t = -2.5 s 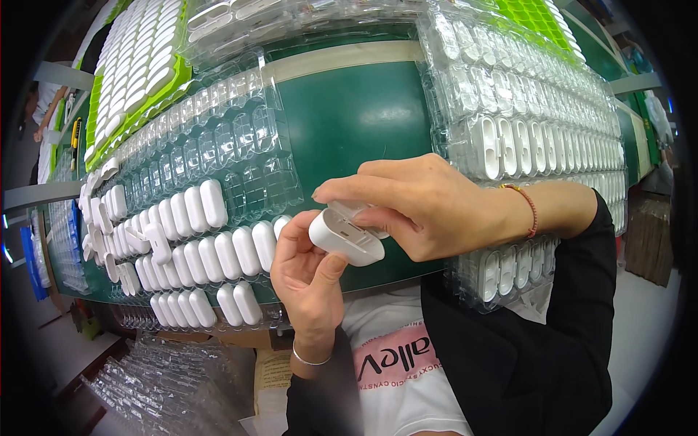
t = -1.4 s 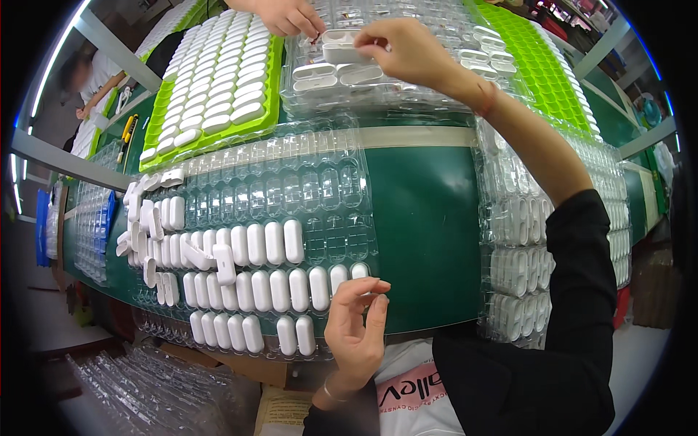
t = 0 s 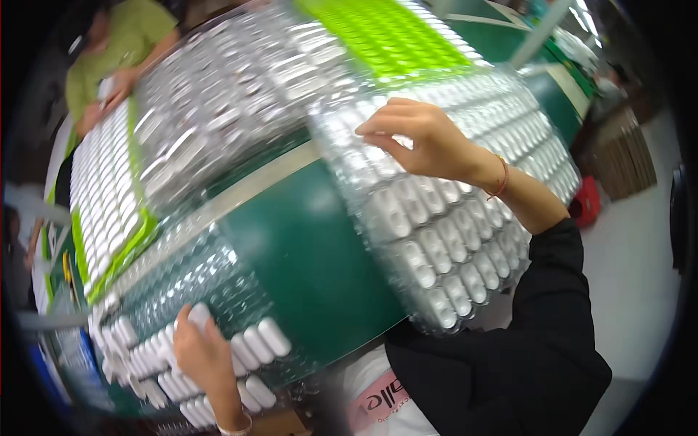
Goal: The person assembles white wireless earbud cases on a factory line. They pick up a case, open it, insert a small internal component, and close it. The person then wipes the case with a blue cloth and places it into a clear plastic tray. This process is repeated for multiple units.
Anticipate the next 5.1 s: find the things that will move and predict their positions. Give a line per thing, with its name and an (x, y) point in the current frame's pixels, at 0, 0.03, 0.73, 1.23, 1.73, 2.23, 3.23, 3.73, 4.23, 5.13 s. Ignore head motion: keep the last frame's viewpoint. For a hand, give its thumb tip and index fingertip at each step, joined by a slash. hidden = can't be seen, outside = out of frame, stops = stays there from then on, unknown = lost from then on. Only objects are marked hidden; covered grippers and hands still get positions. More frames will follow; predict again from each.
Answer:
white earbud case body: (199, 317) (196, 318) (239, 318) (252, 329) (291, 324) (294, 317) (295, 316) (301, 316) (302, 315) (304, 323)
white earbud case lid: hidden hidden hidden hidden (380, 149) (293, 269) (296, 288) (297, 291) (296, 292) (296, 299)
left hand: (210, 317)/(190, 302) (207, 322)/(187, 307) (239, 336)/(220, 314) (256, 342)/(233, 326) (292, 333)/(262, 312) (292, 331)/(265, 305) (300, 328)/(267, 309) (297, 328)/(271, 304) (298, 327)/(272, 305) (313, 333)/(280, 318)
right hand: (371, 142)/(364, 134) (398, 127)/(392, 118) (537, 100)/(536, 97) (533, 99)/(533, 98) (393, 143)/(371, 139) (310, 274)/(288, 267) (319, 300)/(296, 294) (317, 293)/(296, 292) (319, 299)/(303, 296) (331, 305)/(315, 305)

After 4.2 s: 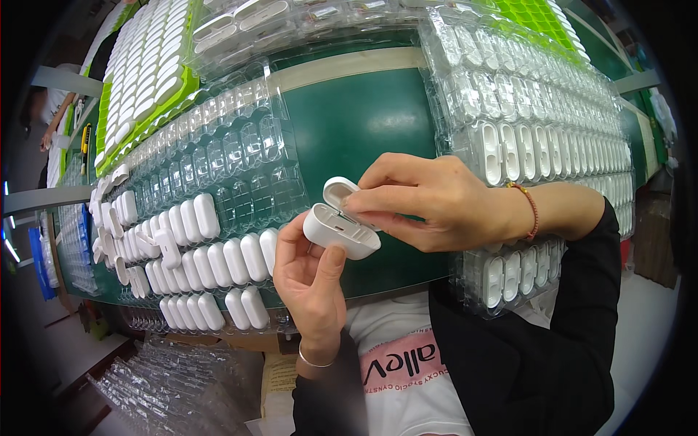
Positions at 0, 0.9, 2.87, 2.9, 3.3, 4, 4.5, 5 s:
white earbud case body: (341, 232) (342, 243) (337, 251) (337, 250) (345, 244) (346, 255) (342, 257) (350, 261)
white earbud case lid: (349, 201) (344, 209) (346, 215) (346, 214) (365, 217) (361, 237) (357, 241) (365, 236)
left hand: (332, 246)/(307, 209) (349, 259)/(313, 227) (321, 265)/(311, 220) (320, 265)/(312, 221) (319, 257)/(311, 207) (332, 262)/(349, 213) (327, 256)/(355, 225) (338, 262)/(364, 227)
right hand: (373, 218)/(358, 208) (384, 231)/(368, 224) (362, 246)/(319, 214) (360, 248)/(318, 210) (356, 253)/(315, 216) (350, 224)/(334, 231) (356, 233)/(356, 243) (354, 216)/(359, 246)

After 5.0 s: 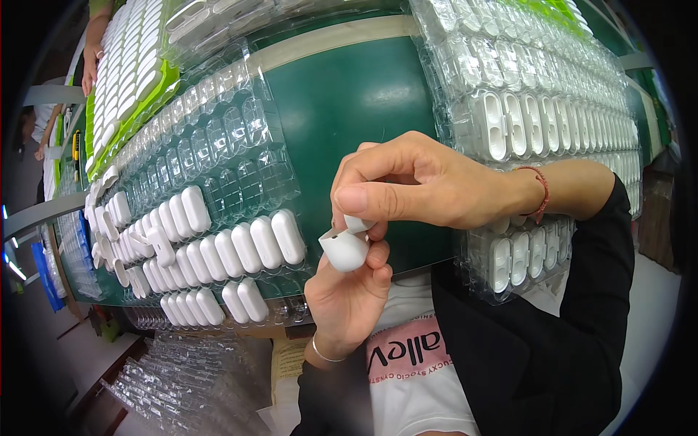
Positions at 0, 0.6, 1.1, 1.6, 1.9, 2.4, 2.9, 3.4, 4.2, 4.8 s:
white earbud case body: (344, 250) (352, 243) (367, 247) (370, 252) (371, 251) (358, 256) (271, 281) (225, 300) (206, 315) (193, 229)
white earbud case lid: (359, 221) (363, 208) (371, 205) (378, 214) (379, 215) (353, 218) (254, 251) (207, 269) (193, 283) (192, 204)
left hand: (332, 251)/(359, 210) (344, 259)/(348, 203) (341, 251)/(350, 203) (355, 252)/(347, 196) (356, 253)/(345, 197) (340, 272)/(332, 217) (259, 294)/(232, 265) (204, 325)/(197, 271) (203, 310)/(216, 266) (91, 227)/(93, 225)
right hand: (342, 203)/(352, 233) (346, 190)/(341, 231) (381, 243)/(365, 243) (390, 259)/(381, 256) (389, 255)/(379, 251) (379, 202)/(321, 197) (380, 211)/(368, 215) (369, 241)/(349, 239) (213, 343)/(165, 310) (208, 232)/(186, 222)

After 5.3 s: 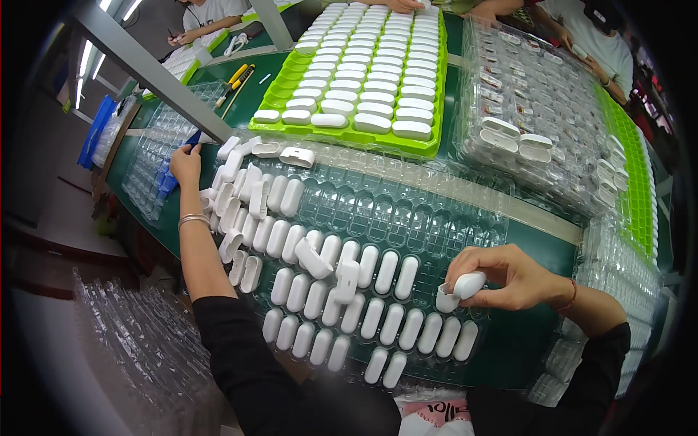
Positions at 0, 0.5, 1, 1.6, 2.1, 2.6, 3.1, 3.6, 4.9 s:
white earbud case body: (448, 298) (452, 303) (470, 322) (462, 340) (467, 333) (459, 324) (463, 334) (462, 336) (470, 298)
white earbud case lid: (470, 284) (474, 282) (490, 300) (481, 317) (489, 312) (481, 303) (476, 313) (483, 313) (492, 280)
blue cloth: (174, 169) (348, 209) (430, 271) (432, 281) (436, 292) (436, 303) (447, 334) (454, 348) (196, 161)
left hand: (194, 146)/(187, 148) (308, 233)/(311, 221) (443, 318)/(455, 304) (448, 312)/(447, 306) (432, 315)/(431, 302) (448, 311)/(451, 300) (445, 331)/(453, 316) (440, 331)/(439, 312) (180, 189)/(176, 167)
right hand: (466, 309)/(452, 290) (470, 314)/(451, 285) (484, 328)/(470, 307) (479, 339)/(468, 321) (484, 340)/(474, 320) (476, 332)/(467, 312) (471, 339)/(465, 322) (476, 340)/(470, 322) (482, 305)/(480, 283)

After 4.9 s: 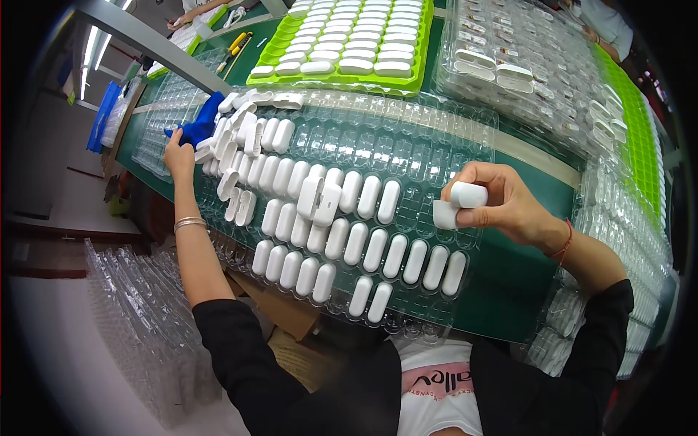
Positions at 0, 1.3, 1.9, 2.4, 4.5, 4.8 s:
white earbud case body: (446, 215) (482, 264) (500, 281) (498, 291) (478, 251) (476, 247)
white earbud case lid: (468, 195) (509, 271) (523, 292) (516, 309) (480, 228) (478, 225)
blue cloth: (199, 123) (185, 162) stops
left hand: (184, 147)/(180, 129) (466, 299)/(483, 255) (481, 303)/(499, 282) (467, 315)/(479, 305) (463, 269)/(468, 262) (454, 266)/(454, 255)
right hand: (459, 221)/(456, 200) (501, 274)/(496, 262) (515, 291)/(514, 287) (513, 292)/(508, 301) (498, 271)/(478, 259) (501, 267)/(483, 258)

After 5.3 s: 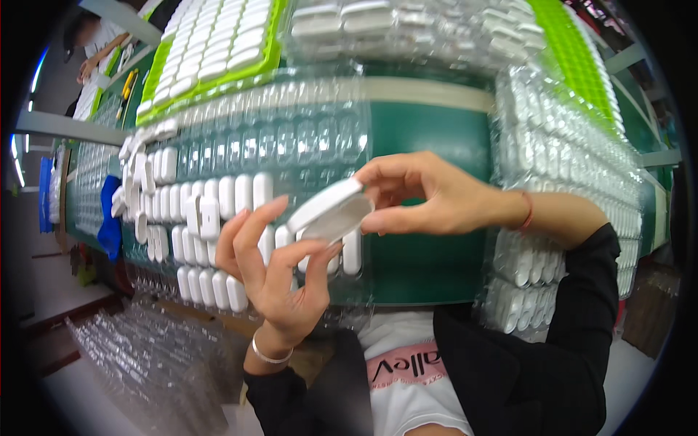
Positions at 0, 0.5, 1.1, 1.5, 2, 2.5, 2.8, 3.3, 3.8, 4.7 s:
white earbud case body: (337, 219) (340, 233) (535, 45) (534, 56) (535, 59) (535, 59) (535, 59) (543, 58) (544, 47) (541, 53)
white earbud case lid: (324, 203) (330, 219) (538, 33) (535, 45) (536, 49) (536, 49) (536, 49) (542, 48) (544, 39) (540, 44)
clear plastic tray holding open cases: (409, 27) (409, 27) (409, 27) (409, 27) (409, 27) (409, 27) outside outside outside outside
left hand: (328, 245)/(313, 247) (336, 255)/(324, 261) (295, 255)/(293, 256) (296, 254)/(294, 254) (297, 259)/(295, 257) (322, 263)/(321, 265) (332, 276)/(330, 278) (331, 275)/(329, 277) (306, 278)/(305, 279) outside/(276, 6)
right hand: (370, 230)/(354, 202) (385, 240)/(363, 233) (545, 65)/(540, 61) (544, 66)/(541, 63) (544, 68)/(541, 65) (494, 56)/(491, 42) (434, 57)/(436, 42) (445, 38)/(450, 33) (447, 27)/(449, 22) (438, 37)/(440, 32)

